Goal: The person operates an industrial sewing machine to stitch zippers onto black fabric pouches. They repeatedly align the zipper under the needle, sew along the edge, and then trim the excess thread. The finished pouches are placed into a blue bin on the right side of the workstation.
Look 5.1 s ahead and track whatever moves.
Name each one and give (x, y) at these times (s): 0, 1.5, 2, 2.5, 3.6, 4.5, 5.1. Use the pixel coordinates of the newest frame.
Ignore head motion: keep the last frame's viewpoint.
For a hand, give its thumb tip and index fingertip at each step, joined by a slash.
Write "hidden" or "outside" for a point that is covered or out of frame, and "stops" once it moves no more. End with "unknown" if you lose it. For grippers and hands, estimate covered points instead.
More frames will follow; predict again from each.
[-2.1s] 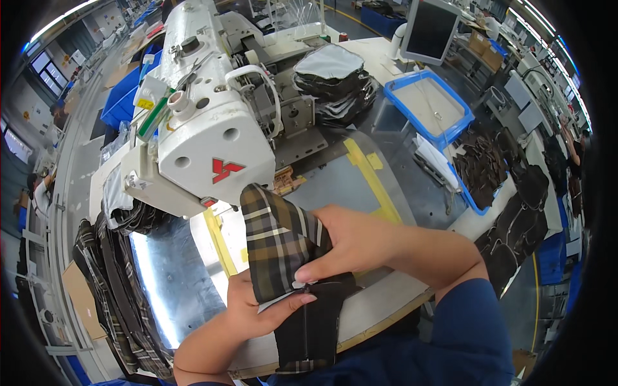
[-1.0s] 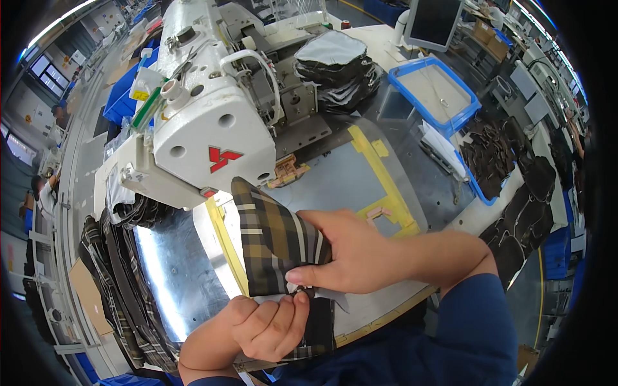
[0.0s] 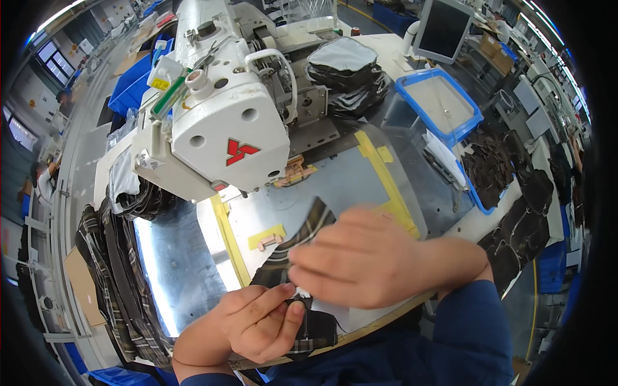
black zipper panel with plaid ends: (301, 299) (297, 296) (293, 288) (300, 290) (294, 285) (300, 299) (335, 259)
left hand: (288, 305)/(295, 310) (269, 308)/(283, 298) (277, 306)/(282, 302) (288, 310)/(296, 307) (299, 295)/(304, 284) (287, 253)/(283, 241) (328, 248)/(301, 201)
right hand: (323, 279)/(318, 273) (331, 306)/(319, 297) (328, 312)/(317, 305) (329, 316)/(319, 309) (322, 308)/(322, 301) (303, 253)/(295, 239) (307, 191)/(312, 182)

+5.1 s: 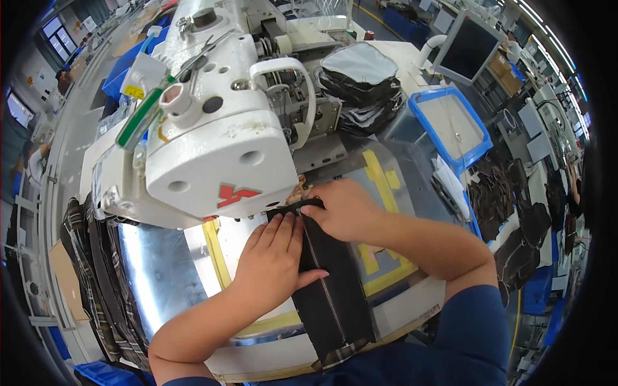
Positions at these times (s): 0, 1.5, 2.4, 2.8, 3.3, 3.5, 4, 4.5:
left hand: (322, 274)/(298, 223) (309, 274)/(283, 221) (314, 281)/(299, 238) (317, 281)/(298, 222) (315, 283)/(298, 222) (316, 283)/(300, 222) (311, 279)/(297, 220) (309, 273)/(300, 237)
right hand: (305, 211)/(310, 200) (309, 254)/(311, 236) (313, 253)/(313, 233) (311, 255)/(310, 227) (310, 255)/(309, 224) (310, 256)/(308, 224) (307, 246)/(306, 220) (464, 151)/(469, 153)

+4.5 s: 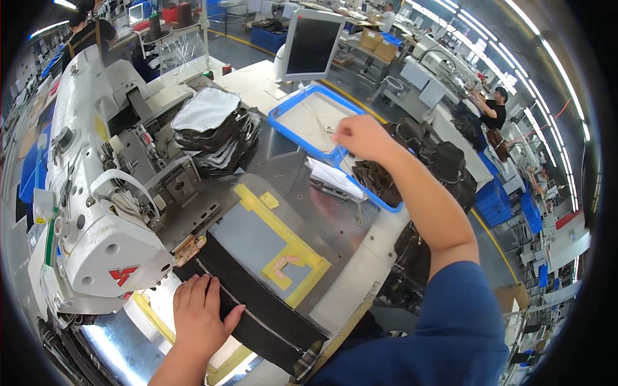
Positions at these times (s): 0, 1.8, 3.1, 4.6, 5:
black zipper panel with plaid ends: (253, 311) (256, 313) (256, 315) (251, 316) (246, 323)
left hand: (240, 308)/(215, 282) (252, 311)/(229, 288) (254, 311)/(230, 288) (227, 302)/(200, 273) (226, 304)/(194, 279)
right hand: (336, 141)/(343, 140) (211, 252)/(210, 246) (223, 269)/(211, 263) (218, 274)/(213, 265) (210, 276)/(208, 270)

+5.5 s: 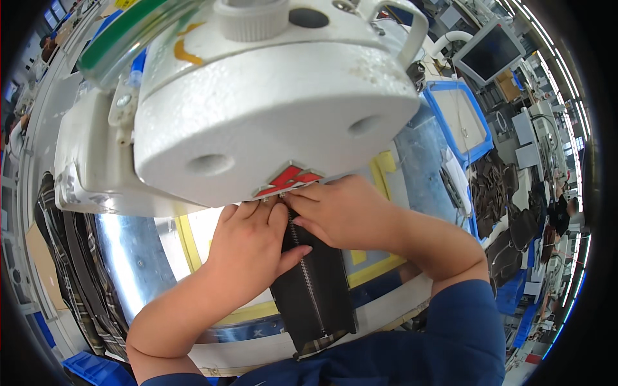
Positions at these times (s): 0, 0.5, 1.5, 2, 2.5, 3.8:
black zipper panel with plaid ends: (309, 278) (310, 280) (329, 262) (331, 263) (335, 275) (335, 275)
small metal D-ring: (464, 132) (464, 132) hidden hidden (318, 202) hidden
left hand: (301, 251)/(281, 206) (303, 254)/(279, 209) (313, 260)/(297, 203) (320, 262)/(312, 219) (325, 263)/(313, 210) (321, 264)/(310, 200)
right hand: (302, 221)/(295, 202) (305, 222)/(292, 198) (461, 125)/(460, 121) (466, 118)/(468, 119) (333, 206)/(330, 198) (331, 205)/(320, 190)

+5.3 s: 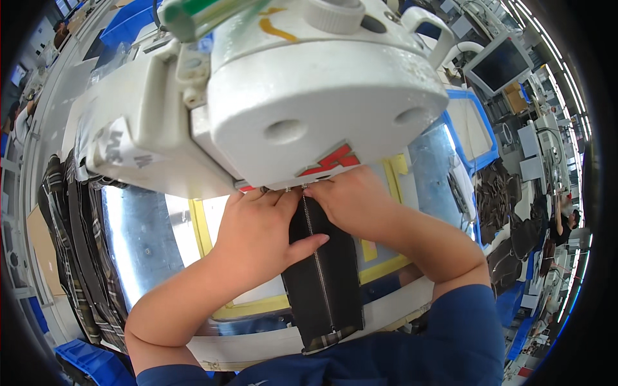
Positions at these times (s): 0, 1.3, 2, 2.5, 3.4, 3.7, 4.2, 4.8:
black zipper panel with plaid ends: (322, 270) (324, 283) (322, 290) (323, 285) (322, 276) (316, 259) (315, 262) (342, 312)
grey-lined fabric pouch piece: (92, 124) (92, 124) (92, 124) (92, 124) (92, 124) (92, 124) (96, 125) (331, 273)
left hand: (318, 241)/(294, 196) (315, 253)/(290, 196) (323, 261)/(294, 195) (322, 257)/(298, 197) (314, 253)/(293, 185) (141, 165)/(134, 150) (106, 161)/(106, 155) (283, 265)/(292, 240)
right hand: (322, 201)/(318, 195) (313, 229)/(313, 189) (308, 248)/(311, 185) (308, 249)/(312, 186) (303, 239)/(310, 180) (299, 223)/(313, 174) (294, 219)/(311, 177) (321, 284)/(307, 209)

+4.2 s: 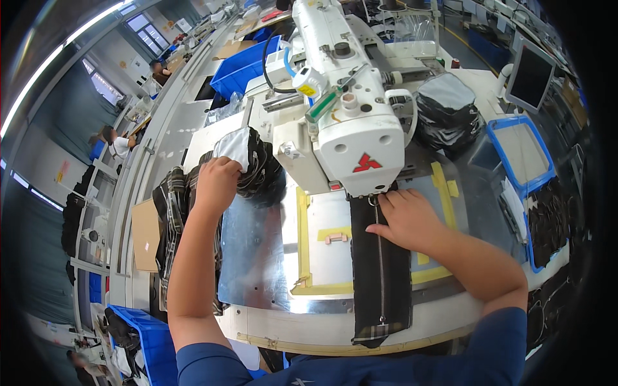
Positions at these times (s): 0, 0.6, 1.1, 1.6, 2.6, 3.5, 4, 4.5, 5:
black zipper panel with plaid ends: (380, 265) (384, 282) stops
grey-lined fabric pouch piece: (233, 150) (377, 246) (378, 256) (376, 258) (375, 261) (378, 260) (378, 263) (375, 239) (372, 234)
left hand: (236, 175)/(237, 171) (353, 251)/(361, 232) (359, 236)/(358, 228) (365, 240)/(363, 234) (367, 243)/(366, 239) (367, 245)/(367, 240) (367, 241)/(364, 238) (358, 209)/(352, 202) (342, 213)/(346, 200)
right hand: (370, 230)/(385, 201) (374, 259)/(368, 204) (383, 241)/(387, 232) (385, 238)/(388, 232) (384, 243)/(381, 239) (383, 241)/(381, 236) (380, 239)/(381, 235) (378, 203)/(386, 202) (381, 199)/(389, 200)

